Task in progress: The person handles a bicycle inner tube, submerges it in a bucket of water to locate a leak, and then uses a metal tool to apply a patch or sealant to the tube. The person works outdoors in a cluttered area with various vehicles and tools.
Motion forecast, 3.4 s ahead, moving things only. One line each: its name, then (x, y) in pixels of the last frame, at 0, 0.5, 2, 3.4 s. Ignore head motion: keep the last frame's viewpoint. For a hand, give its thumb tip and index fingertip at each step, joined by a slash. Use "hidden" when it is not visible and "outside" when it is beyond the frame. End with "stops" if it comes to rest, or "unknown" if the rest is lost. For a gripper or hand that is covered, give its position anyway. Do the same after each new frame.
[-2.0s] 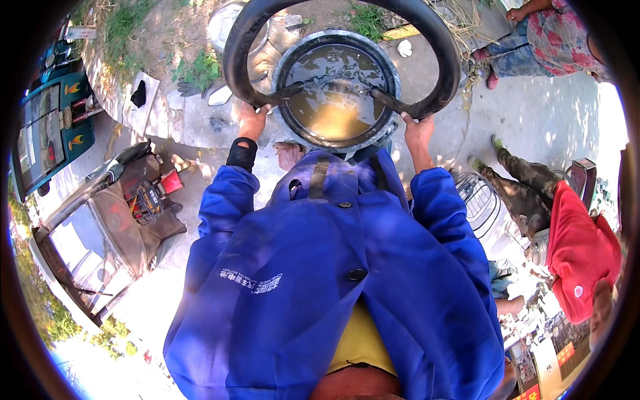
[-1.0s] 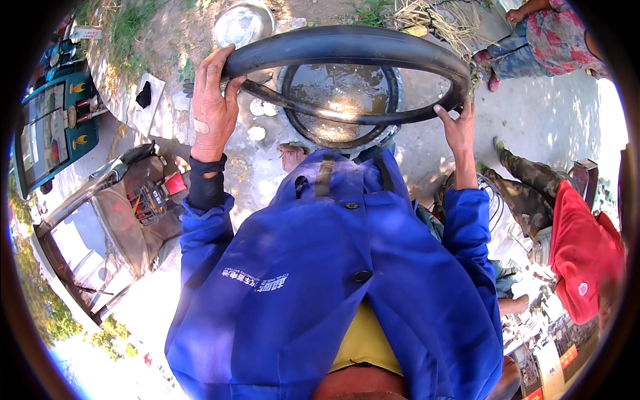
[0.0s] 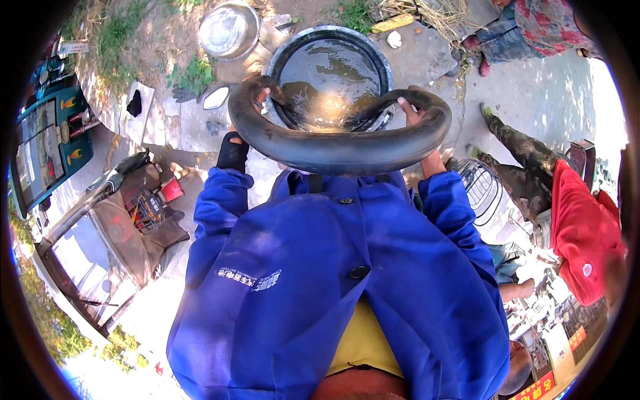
black rubber inner tube: (338, 153) (339, 71) (374, 104) (356, 122)
left hand: (267, 92)/(261, 77) (266, 79)/(266, 69) (321, 140)/(329, 122) (315, 140)/(323, 126)
right hand: (397, 98)/(409, 87) (400, 80)/(403, 73) (427, 64)/(435, 68) (410, 78)/(418, 81)

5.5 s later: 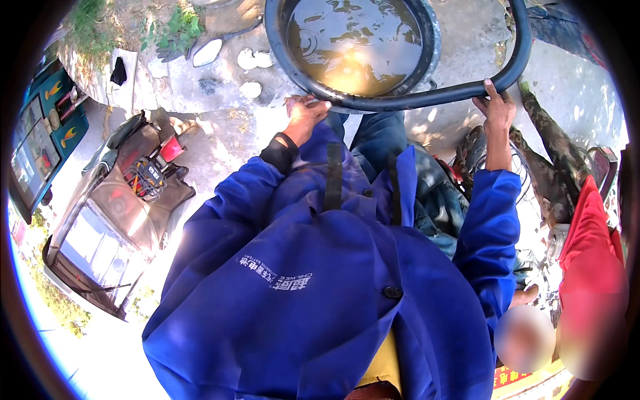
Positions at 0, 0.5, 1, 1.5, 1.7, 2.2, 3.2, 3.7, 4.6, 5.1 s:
black rubber inner tube: (390, 103) (387, 112) (365, 78) (355, 72) (352, 76) (352, 80) (353, 31) outside outside outside
left hand: (325, 105)/(313, 95) (313, 86)/(308, 77) (267, 77)/(254, 58) (290, 68)/(279, 56) (293, 67)/(280, 56) (292, 66)/(280, 57) (160, 71)/(145, 50) (191, 57)/(177, 26) (203, 42)/(200, 5) (194, 41)/(198, 1)
right hand: (485, 80)/(487, 83) (470, 96)/(486, 88) (474, 62)/(485, 55) (426, 69)/(434, 60) (418, 67)/(428, 58) (414, 58)/(425, 48) (466, 25)/(481, 24) (429, 62)/(440, 56) (422, 65)/(433, 59) (431, 65)/(445, 58)

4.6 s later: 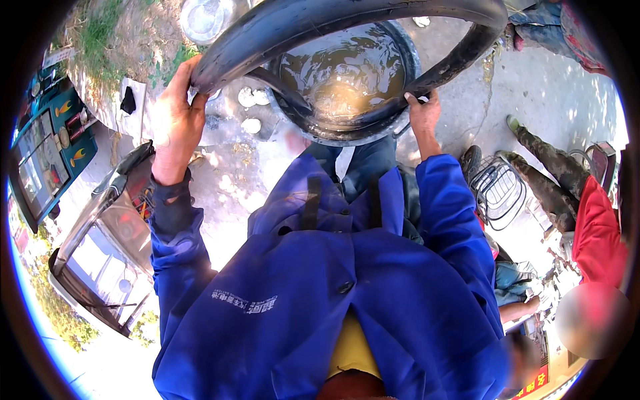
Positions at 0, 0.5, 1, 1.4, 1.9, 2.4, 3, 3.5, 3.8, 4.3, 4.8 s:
black rubber inner tube: (320, 15) (324, 16) (372, 29) (393, 27) (391, 33) (384, 29) (346, 7) (325, 39) (321, 43) (311, 45) (312, 45)
left hand: (204, 90)/(199, 58) (196, 90)/(197, 55) (210, 85)/(208, 53) (247, 69)/(244, 42) (243, 75)/(239, 49) (220, 72)/(217, 41) (131, 78)/(130, 32) (148, 61)/(176, 4) (162, 55)/outside (166, 54)/(202, 8) (174, 54)/(208, 8)
right hand: (408, 95)/(418, 88) (415, 94)/(429, 85) (427, 95)/(445, 89) (405, 102)/(415, 97) (404, 105)/(416, 100) (411, 102)/(429, 96) (442, 86)/(459, 73) (410, 97)/(420, 88) (392, 99)/(402, 92) (392, 97)/(400, 86) (391, 95)/(401, 85)

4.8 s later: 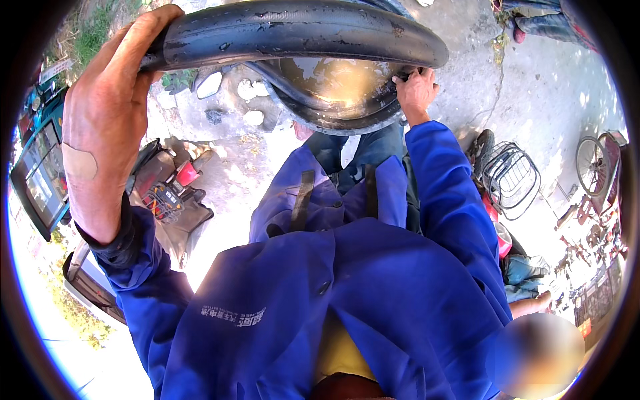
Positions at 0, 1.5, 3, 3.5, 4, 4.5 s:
black rubber inner tube: (305, 32) (268, 98) (343, 86) stops
left hand: (147, 64)/(174, 12) (135, 94)/(126, 70) (324, 72)/(315, 77) stops

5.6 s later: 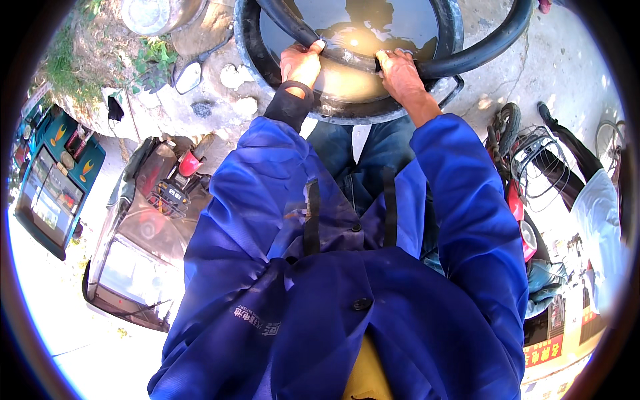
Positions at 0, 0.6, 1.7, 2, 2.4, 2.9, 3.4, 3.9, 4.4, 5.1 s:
black rubber inner tube: (350, 59) (349, 59) (345, 62) (345, 64) (365, 75) (407, 117) (443, 310) outside outside outside
left hand: (320, 44)/(310, 52) (320, 45)/(309, 52) (316, 47)/(307, 54) (320, 66)/(316, 66) (342, 69)/(345, 60) (360, 76)/(361, 44) (436, 217)/(438, 143) (432, 393)/(502, 334) outside outside/(527, 398)
right hand: (384, 72)/(379, 58) (388, 71)/(377, 58) (378, 76)/(372, 60) (380, 81)/(372, 60) (390, 100)/(390, 69) (484, 155)/(537, 78) unknown

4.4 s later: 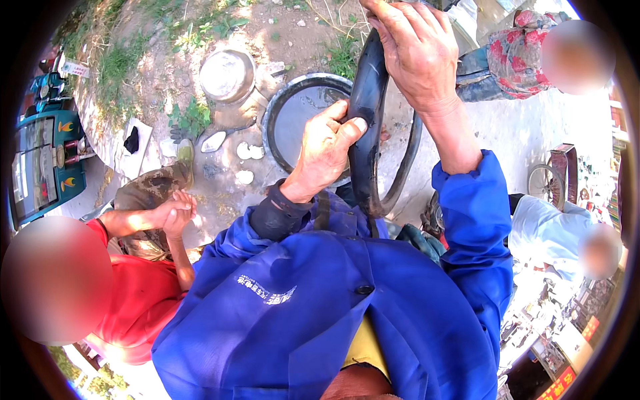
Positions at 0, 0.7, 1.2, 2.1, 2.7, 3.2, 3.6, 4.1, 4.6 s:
black rubber inner tube: (368, 120) (388, 156) (387, 106) (371, 101) (394, 65) (397, 60) (393, 54) (385, 50) (429, 33)
left hand: (360, 119)/(372, 114) (384, 124)/(391, 119) (382, 107)/(394, 102) (351, 73)/(362, 67) (356, 11)/outside (388, 75)/(374, 55) (385, 68)/(380, 60) (371, 59)/(368, 64) (317, 29)/(312, 24)
right hand: (382, 23)/(373, 1) (373, 27)/(340, 25) outside (392, 8)/(391, 4) (397, 6)/(398, 12) outside/(414, 10) outside/(401, 1) outside (471, 156)/(470, 151)

